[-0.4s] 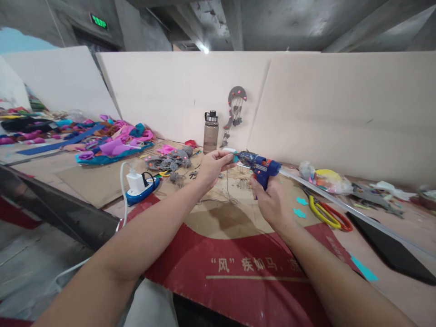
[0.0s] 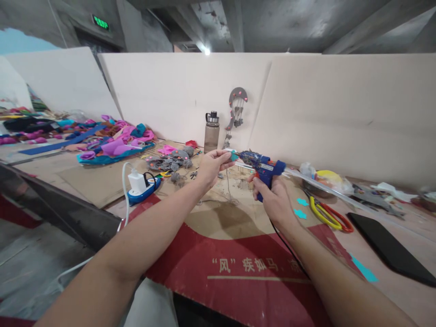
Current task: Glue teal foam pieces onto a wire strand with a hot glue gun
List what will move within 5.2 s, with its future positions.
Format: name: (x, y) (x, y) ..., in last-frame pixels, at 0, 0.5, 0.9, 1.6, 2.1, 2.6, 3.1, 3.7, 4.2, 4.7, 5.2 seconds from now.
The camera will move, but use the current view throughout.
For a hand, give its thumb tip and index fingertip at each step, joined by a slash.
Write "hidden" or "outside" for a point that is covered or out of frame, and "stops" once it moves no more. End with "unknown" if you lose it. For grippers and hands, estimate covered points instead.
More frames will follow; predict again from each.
blue hot glue gun: (265, 168) (262, 185) (256, 188) stops
wire strand with teal foam pieces: (234, 157) (239, 159) (249, 168) (255, 171) (256, 171) (254, 173) (252, 177) (255, 177) (256, 177) (254, 179) (254, 181)
left hand: (233, 152)/(228, 155) (236, 157)/(234, 156) (248, 167)/(248, 168) (254, 170)/(252, 170) (255, 171)/(253, 173) (253, 173)/(250, 174) (251, 177)/(250, 178) (252, 175)/(254, 170) (234, 166)/(233, 170) (240, 169)/(238, 175) (240, 177)/(238, 175)
right hand: (254, 177)/(253, 180) (256, 190)/(266, 195) (250, 178)/(259, 176) (256, 175)/(257, 178) (256, 173)/(258, 179) (253, 175)/(256, 181) (254, 175)/(257, 176) (257, 172)/(257, 178) (259, 171)/(262, 180) (258, 172)/(260, 180) (258, 174)/(258, 181)

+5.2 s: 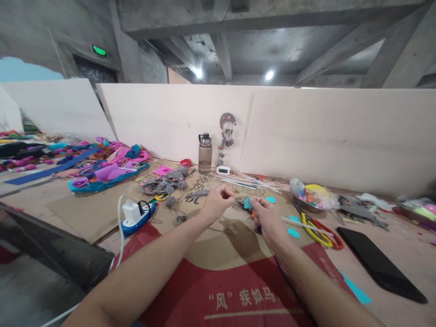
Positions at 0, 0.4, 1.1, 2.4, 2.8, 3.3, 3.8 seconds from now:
blue hot glue gun: (251, 213) (251, 213) (251, 213) (256, 211) (258, 205) (255, 188) hidden
wire strand with teal foam pieces: (247, 203) (247, 204) (243, 206) (212, 174) (218, 178) (221, 181) (223, 183)
left hand: (233, 200)/(231, 199) (236, 194)/(234, 195) (248, 201)/(243, 203) (210, 169)/(210, 171) (217, 174)/(215, 176) (221, 177)/(220, 180) (223, 179)/(223, 182)
right hand: (249, 198)/(250, 203) (248, 198)/(250, 204) (244, 200)/(246, 204) (257, 218)/(259, 217) (257, 212)/(259, 214) (249, 201)/(251, 194) unknown

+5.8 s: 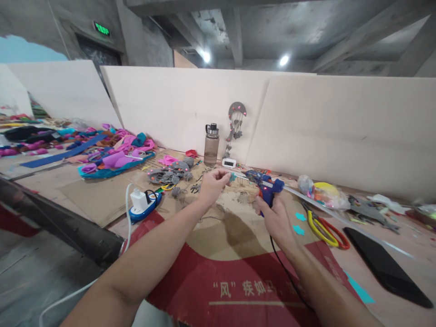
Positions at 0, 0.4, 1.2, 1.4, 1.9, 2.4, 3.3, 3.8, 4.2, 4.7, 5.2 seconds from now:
blue hot glue gun: (266, 185) (262, 201) (256, 206) stops
wire strand with teal foam pieces: (232, 177) (235, 179) (245, 190) (246, 192) (249, 196) (248, 195) (249, 195) (249, 197) (249, 198) (248, 201) (244, 201)
left hand: (231, 174)/(230, 177) (234, 176)/(233, 179) (243, 186)/(242, 188) (246, 189)/(243, 189) (248, 193)/(246, 193) (248, 193)/(247, 195) (248, 192)/(246, 194) (247, 195)/(246, 194) (247, 196)/(247, 196) (247, 202)/(246, 201) (247, 201)/(243, 199)
right hand: (258, 195)/(260, 194) (258, 204)/(267, 210) (246, 195)/(249, 197) (251, 193)/(251, 195) (255, 192)/(254, 195) (253, 195)/(250, 196) (256, 193)/(255, 195) (254, 193)/(252, 193) (253, 193)/(252, 195) (250, 199)/(252, 202) (251, 198)/(249, 199)

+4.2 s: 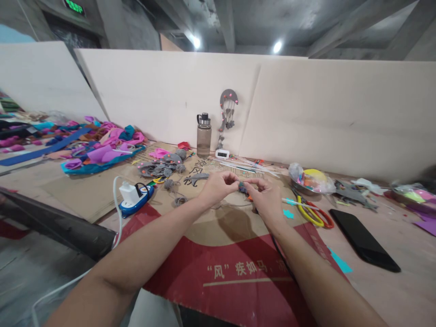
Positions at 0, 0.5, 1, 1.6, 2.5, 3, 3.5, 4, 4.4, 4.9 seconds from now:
wire strand with teal foam pieces: (241, 186) (240, 189) (236, 189) (233, 191) (238, 190) (246, 184) (245, 184) (246, 184) (243, 185) (241, 188)
left hand: (238, 184)/(238, 185) (239, 191)/(238, 189) (238, 189)/(235, 187) (239, 188)/(234, 188) (243, 191)/(241, 189) (237, 178)/(229, 184) (234, 173)/(227, 177) (233, 172)/(229, 175) (236, 174)/(235, 181) (241, 189)/(239, 188)
right hand: (245, 181)/(243, 183) (241, 187)/(244, 190) (243, 186)/(240, 188) (241, 187)/(240, 187) (242, 186)/(243, 191) (252, 180)/(253, 186) (252, 182)/(252, 188) (250, 182)/(252, 188) (249, 183)/(250, 188) (244, 186)/(245, 191)

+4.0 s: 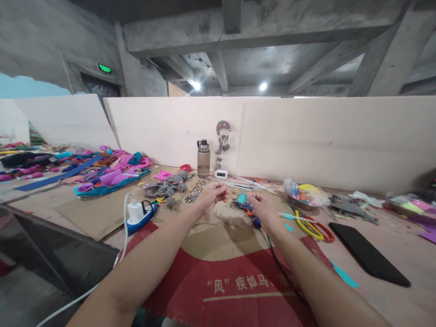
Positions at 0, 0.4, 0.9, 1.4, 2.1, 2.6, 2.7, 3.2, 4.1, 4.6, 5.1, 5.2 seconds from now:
wire strand with teal foam pieces: (242, 198) (240, 199) (237, 201) (237, 204) (236, 203) (236, 201) (238, 202) (237, 203) (235, 199) (224, 183) (220, 178) (223, 180)
left hand: (229, 186)/(226, 190) (232, 188)/(232, 196) (237, 202)/(236, 201) (239, 202)/(238, 202) (241, 200)/(234, 200) (235, 204)/(239, 198) (236, 202)/(238, 198) (234, 203)/(236, 202) (234, 196)/(233, 196) (222, 181)/(220, 182) (217, 177)/(215, 180) (220, 178)/(218, 180)
right hand: (246, 196)/(249, 202) (245, 197)/(246, 202) (240, 199)/(242, 205) (239, 200)/(239, 204) (239, 202)/(238, 199) (241, 201)/(240, 202) (241, 201)/(240, 202) (240, 202)/(240, 197) (239, 200)/(239, 207) (226, 216)/(223, 220) (245, 203)/(251, 210) (248, 215)/(259, 218)

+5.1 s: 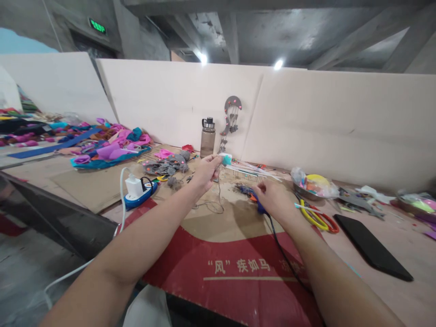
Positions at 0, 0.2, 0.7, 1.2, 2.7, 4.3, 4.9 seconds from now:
blue hot glue gun: (253, 195) (253, 195) (264, 167) hidden (251, 170) hidden (247, 192)
wire strand with teal foam pieces: (227, 160) (230, 161) (229, 161) (227, 161) (227, 163) (224, 159) (240, 169)
left hand: (224, 158)/(220, 161) (226, 159)/(224, 162) (227, 159)/(225, 160) (226, 159)/(224, 162) (228, 159)/(225, 163) (222, 158)/(220, 160) (236, 169)/(238, 171)
right hand: (251, 188)/(257, 195) (252, 200)/(264, 204) (258, 184)/(262, 178) unknown

